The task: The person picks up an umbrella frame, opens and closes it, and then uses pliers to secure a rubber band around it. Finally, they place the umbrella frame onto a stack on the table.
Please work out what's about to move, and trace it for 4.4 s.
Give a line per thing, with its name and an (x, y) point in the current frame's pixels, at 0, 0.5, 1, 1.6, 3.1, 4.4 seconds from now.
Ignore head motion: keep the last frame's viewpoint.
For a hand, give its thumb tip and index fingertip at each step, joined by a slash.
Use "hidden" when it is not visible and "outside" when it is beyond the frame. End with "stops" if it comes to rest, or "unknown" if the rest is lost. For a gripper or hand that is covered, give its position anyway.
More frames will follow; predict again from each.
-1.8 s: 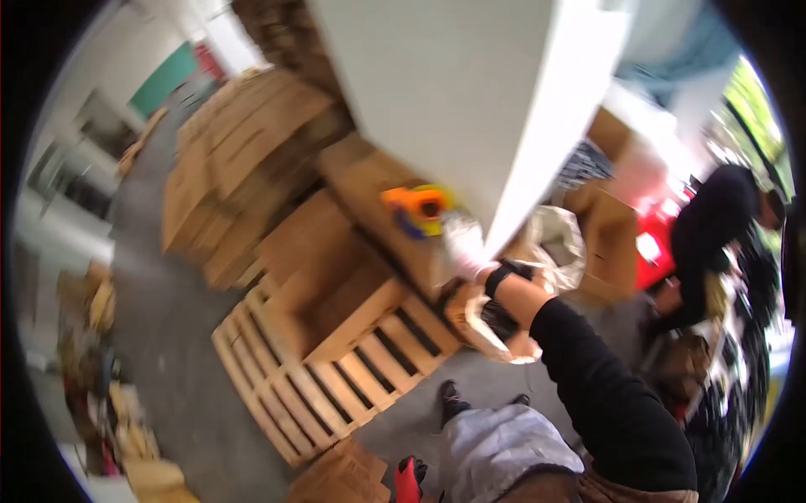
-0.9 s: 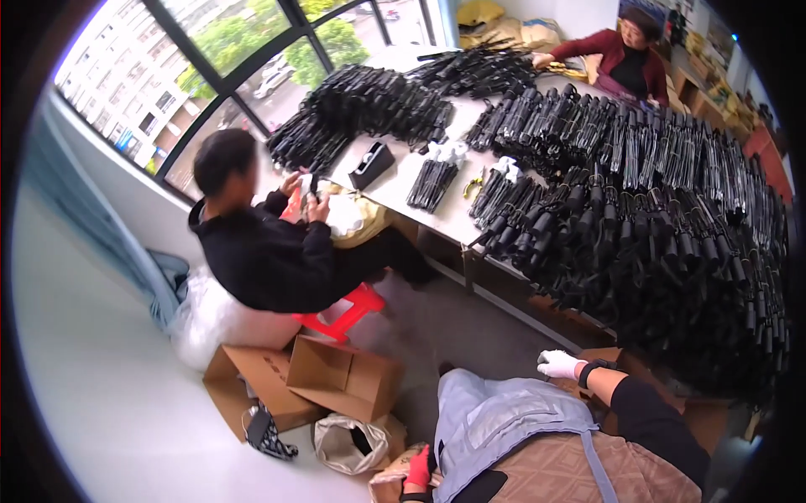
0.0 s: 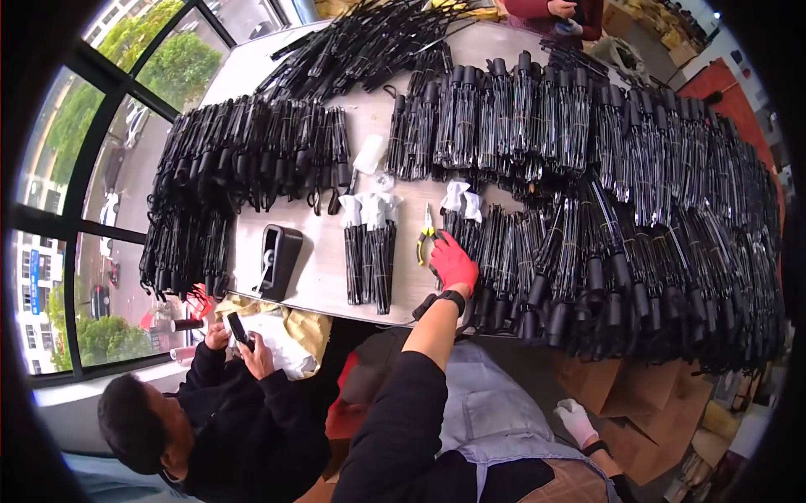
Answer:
yellow-handled pliers: (427, 236) (427, 236) (427, 236) (427, 232) (434, 254) (434, 254)
bunch of umbrella frames with white-wrapped tips: (460, 229) (463, 235) (472, 240) (393, 238) (378, 261) (378, 261)
left hand: (465, 258)/(440, 232) (471, 264)/(445, 235) (482, 257)/(457, 233) (408, 274)/(405, 243) (565, 277)/(554, 246) (530, 291)/(507, 257)
right hand: (559, 411)/(560, 405) (544, 386)/(545, 381) (478, 293)/(478, 285) (424, 258)/(446, 241) (628, 300)/(632, 275) (699, 209)/(687, 202)

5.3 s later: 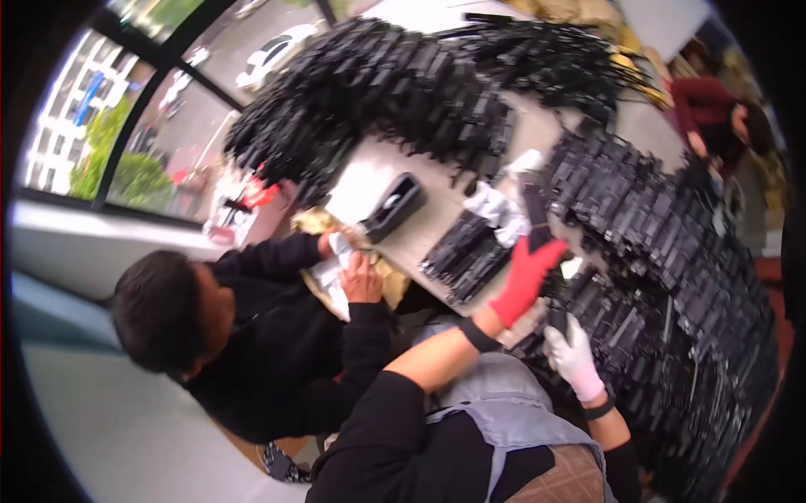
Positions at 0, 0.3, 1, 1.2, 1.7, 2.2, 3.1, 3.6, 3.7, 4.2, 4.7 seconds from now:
black folding umbrella frame: (545, 251) (526, 250) (508, 248) (506, 250) (541, 286) (558, 274) (625, 206) (657, 200) (667, 200) (720, 74) (703, 109)
left hand: (559, 240)/(556, 233) (536, 227)/(530, 228) (514, 226)/(512, 227) (513, 235)/(517, 229) (554, 301)/(552, 255) (563, 288)/(581, 247) (651, 208)/(657, 207) (674, 207)/(678, 218) (687, 208)/(689, 218) (731, 204)/(713, 181) (668, 169)/(662, 149)
right hand: (548, 328)/(550, 325) (539, 326)/(556, 314) (518, 322)/(524, 313) (519, 323)/(524, 316) (559, 287)/(566, 275) (630, 311)/(623, 319) (629, 279)/(649, 266) (651, 280)/(627, 284) (649, 282)/(630, 278) (676, 233)/(693, 214) (684, 274)/(665, 263)

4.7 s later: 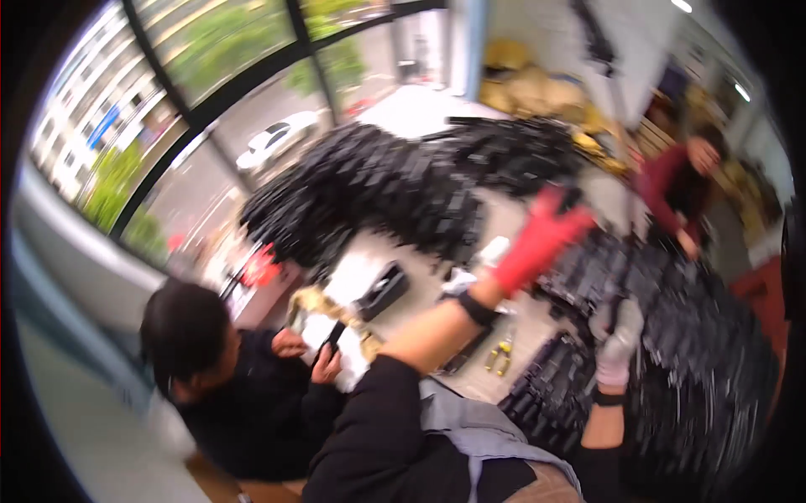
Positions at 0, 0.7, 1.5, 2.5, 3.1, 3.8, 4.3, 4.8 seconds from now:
black folding umbrella frame: (622, 163) (611, 208) (688, 223) (600, 210) (601, 237) (557, 288) (398, 262) (385, 245)
left hand: (587, 221)/(586, 208) (555, 65)/(584, 84) (653, 234)/(660, 239) (565, 107)/(585, 123) (596, 207)/(618, 211) (557, 322)/(560, 299) (452, 274)/(447, 254) (500, 300)/(512, 275)
right hand: (627, 302)/(610, 299) (582, 381)/(569, 376) (629, 286)/(618, 280) (587, 401)/(569, 399) (598, 316)/(594, 296) (589, 297)/(601, 250) (543, 273)/(525, 272) (603, 231)/(587, 222)

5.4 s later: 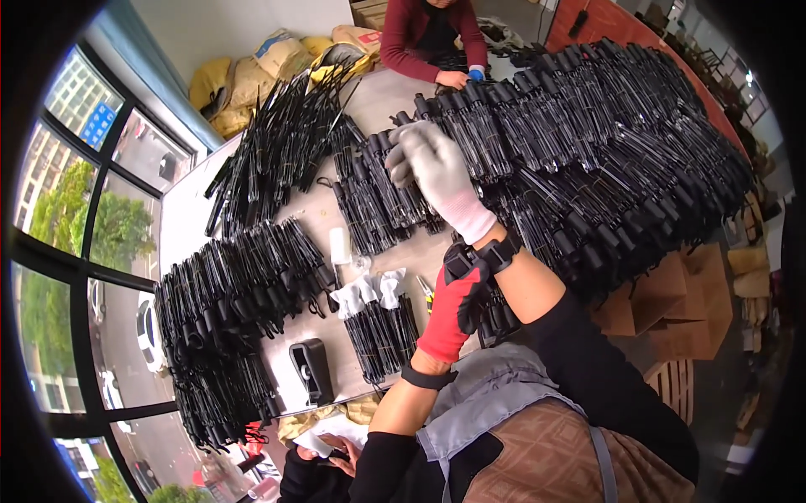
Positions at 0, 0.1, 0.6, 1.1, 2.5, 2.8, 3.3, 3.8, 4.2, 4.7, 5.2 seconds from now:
black folding umbrella frame: hidden hidden hidden hidden hidden hidden hidden hidden (534, 126) (492, 187) (452, 275)
left hand: (477, 264)/(481, 258) (486, 253)/(491, 249) (491, 249)/(458, 222) (517, 263)/(477, 233) (303, 163)/(301, 151) (283, 161)/(292, 144) (321, 166)/(302, 156) (350, 279)/(358, 271) (420, 275)/(416, 269) (521, 213)/(496, 181) (472, 272)/(479, 264)
right hand: (410, 132)/(399, 139) (388, 159)/(390, 152) (444, 112)/(432, 119) (435, 119)/(430, 120) (376, 288)/(353, 290) (391, 255)/(342, 277) (363, 302)/(343, 306) (509, 210)/(509, 206) (536, 132)/(547, 131) (568, 116)/(547, 118) (459, 216)/(428, 219)

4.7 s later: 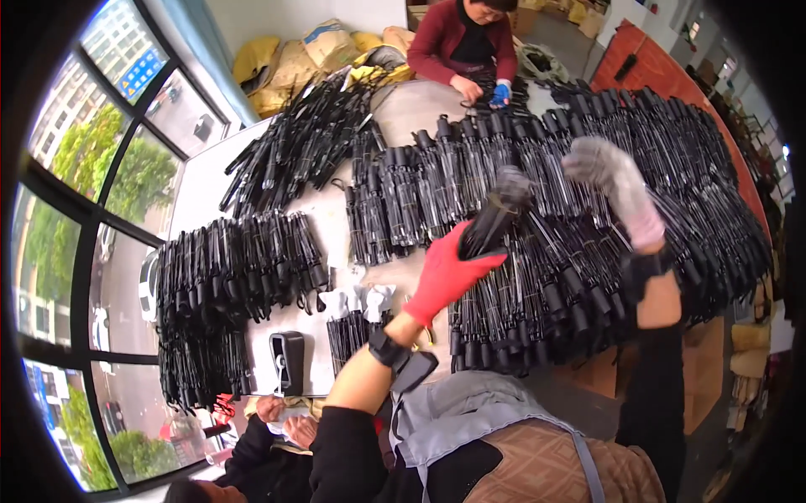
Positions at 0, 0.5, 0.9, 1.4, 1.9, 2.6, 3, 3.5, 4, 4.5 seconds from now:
black folding umbrella frame: (485, 233) (420, 313) (434, 308) (429, 281) (391, 289) (321, 200) (330, 153) (257, 67) (262, 191) (380, 201)
left hand: (508, 265)/(492, 227) (441, 314)/(452, 306) (438, 276)/(444, 264) (449, 282)/(431, 265) (409, 295)/(416, 275) (302, 179)/(341, 158) (334, 140)/(353, 137) (342, 134)/(360, 144) (147, 191)/(200, 153) (354, 141)/(379, 138)
right hand: (576, 176)/(556, 172) (432, 261)/(410, 253) (414, 247)/(416, 218) (438, 271)/(440, 264) (510, 216)/(492, 235) (381, 269)/(387, 260) (386, 228)/(383, 231) (382, 196)/(375, 187) (463, 313)/(457, 309) (426, 249)/(416, 260)

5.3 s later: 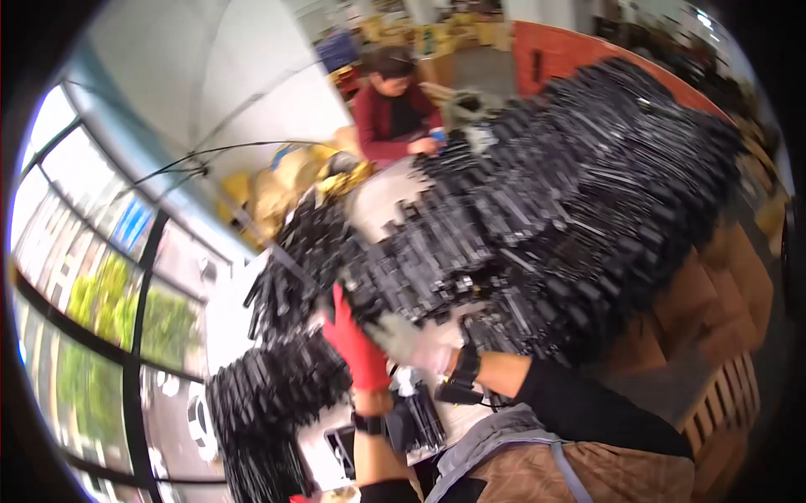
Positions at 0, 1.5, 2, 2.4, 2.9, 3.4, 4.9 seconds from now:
black folding umbrella frame: (271, 251) (330, 373) (338, 394) (296, 421) (302, 428) (307, 446) (307, 446)
black folding umbrella frame: hidden hidden hidden hidden (458, 258) (427, 259) (392, 355)
left hand: (343, 292)/(355, 285) (355, 343)/(359, 336) (373, 380)/(361, 368) (307, 436)/(291, 429) (311, 433)/(292, 428) (406, 325)/(386, 303) (393, 350)/(381, 339)
right hand: (370, 333)/(370, 326) (400, 298)/(386, 286) (357, 367)/(348, 342) (467, 363)/(474, 359) (453, 268)/(459, 257) (434, 253)/(436, 250) (382, 343)/(367, 327)

